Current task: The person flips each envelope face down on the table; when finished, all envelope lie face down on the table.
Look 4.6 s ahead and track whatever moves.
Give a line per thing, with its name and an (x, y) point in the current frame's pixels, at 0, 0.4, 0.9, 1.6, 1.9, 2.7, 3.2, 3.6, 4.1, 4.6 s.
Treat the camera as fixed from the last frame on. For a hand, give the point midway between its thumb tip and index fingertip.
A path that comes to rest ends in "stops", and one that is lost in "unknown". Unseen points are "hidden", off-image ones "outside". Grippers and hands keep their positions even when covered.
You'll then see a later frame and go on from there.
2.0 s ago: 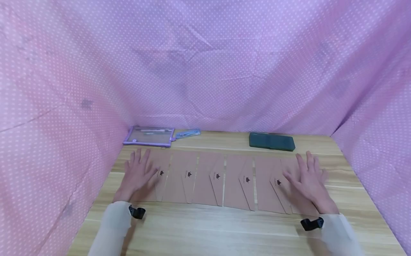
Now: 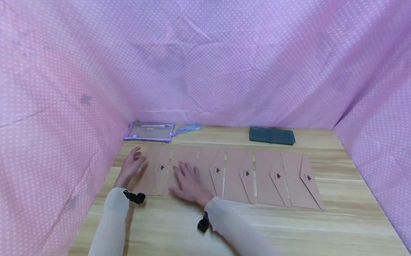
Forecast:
brown paper envelope: (151, 168) (151, 168) (151, 168) (151, 168) (151, 168) (153, 167) (149, 169) (150, 169) (158, 169) (164, 172)
left hand: (139, 152) (138, 154) (136, 158) (134, 162) (134, 162) (129, 160) (127, 159) (129, 159) (139, 162) (146, 166)
right hand: (169, 179) (161, 180) (158, 182) (156, 183) (156, 184) (156, 184) (148, 186) (146, 176) (156, 162) (162, 167)

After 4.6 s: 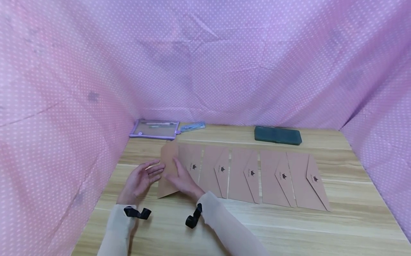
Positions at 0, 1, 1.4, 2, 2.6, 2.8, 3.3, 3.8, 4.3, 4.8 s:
brown paper envelope: (169, 170) (164, 165) (158, 164) (155, 164) (157, 168) stops
left hand: (151, 163) (151, 169) (142, 168) (141, 172) (139, 179) (139, 179) (137, 179) (136, 181) (136, 180) (143, 166)
right hand: (167, 165) (167, 166) (163, 174) (161, 179) (161, 183) (162, 183) (164, 181) (178, 180) (192, 174) (196, 172)

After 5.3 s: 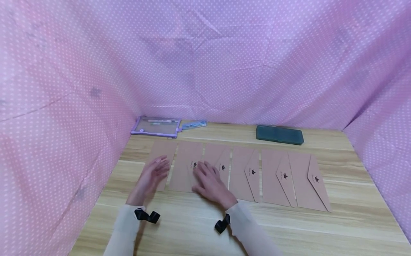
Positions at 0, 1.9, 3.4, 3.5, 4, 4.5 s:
brown paper envelope: (187, 166) (185, 165) (187, 165) (187, 165) (195, 167) (199, 170)
left hand: (159, 160) (158, 160) (171, 163) (172, 164) (181, 170) (182, 177)
right hand: (191, 179) (187, 183) (189, 165) (189, 166) (193, 168) (199, 173)

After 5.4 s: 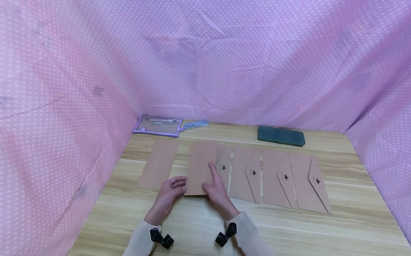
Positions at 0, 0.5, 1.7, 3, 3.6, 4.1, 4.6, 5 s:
brown paper envelope: (201, 169) (196, 167) (183, 161) (185, 166) stops
left hand: (184, 185) (177, 182) (166, 179) (166, 181) (164, 182) (161, 176) (174, 169) (184, 166)
right hand: (205, 175) (199, 175) (190, 181) (192, 188) (191, 190) (198, 187) (213, 181) (221, 180)

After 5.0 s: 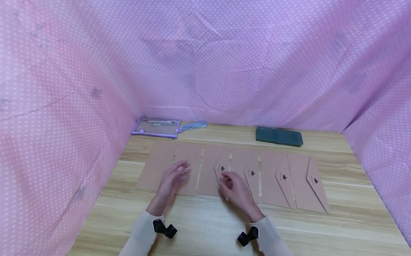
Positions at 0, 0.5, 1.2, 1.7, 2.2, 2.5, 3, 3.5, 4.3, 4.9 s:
left hand: (182, 167) (190, 168) (193, 170) (188, 168) (198, 176) (198, 178) (196, 176) (197, 173) (204, 178) (207, 183)
right hand: (219, 181) (223, 184) (222, 188) (222, 188) (221, 187) (218, 186) (212, 185) (209, 180) (219, 173) (226, 177)

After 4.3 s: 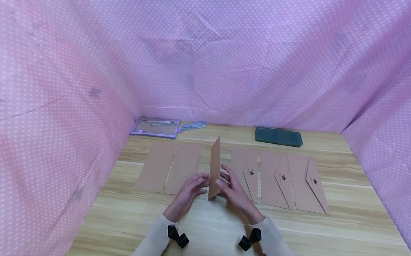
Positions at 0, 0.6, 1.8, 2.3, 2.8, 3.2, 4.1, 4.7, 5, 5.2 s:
brown paper envelope: (215, 169) (221, 172) (223, 173) (222, 171) (216, 170) (210, 169) (211, 172) stops
left hand: (204, 179) (206, 184) (204, 187) (207, 191) (200, 191) (195, 190) (191, 188) (187, 183) (190, 179) (196, 178)
right hand: (218, 173) (225, 177) (231, 188) (229, 187) (223, 188) (218, 190) (221, 191) (227, 189) (236, 185) (242, 183)

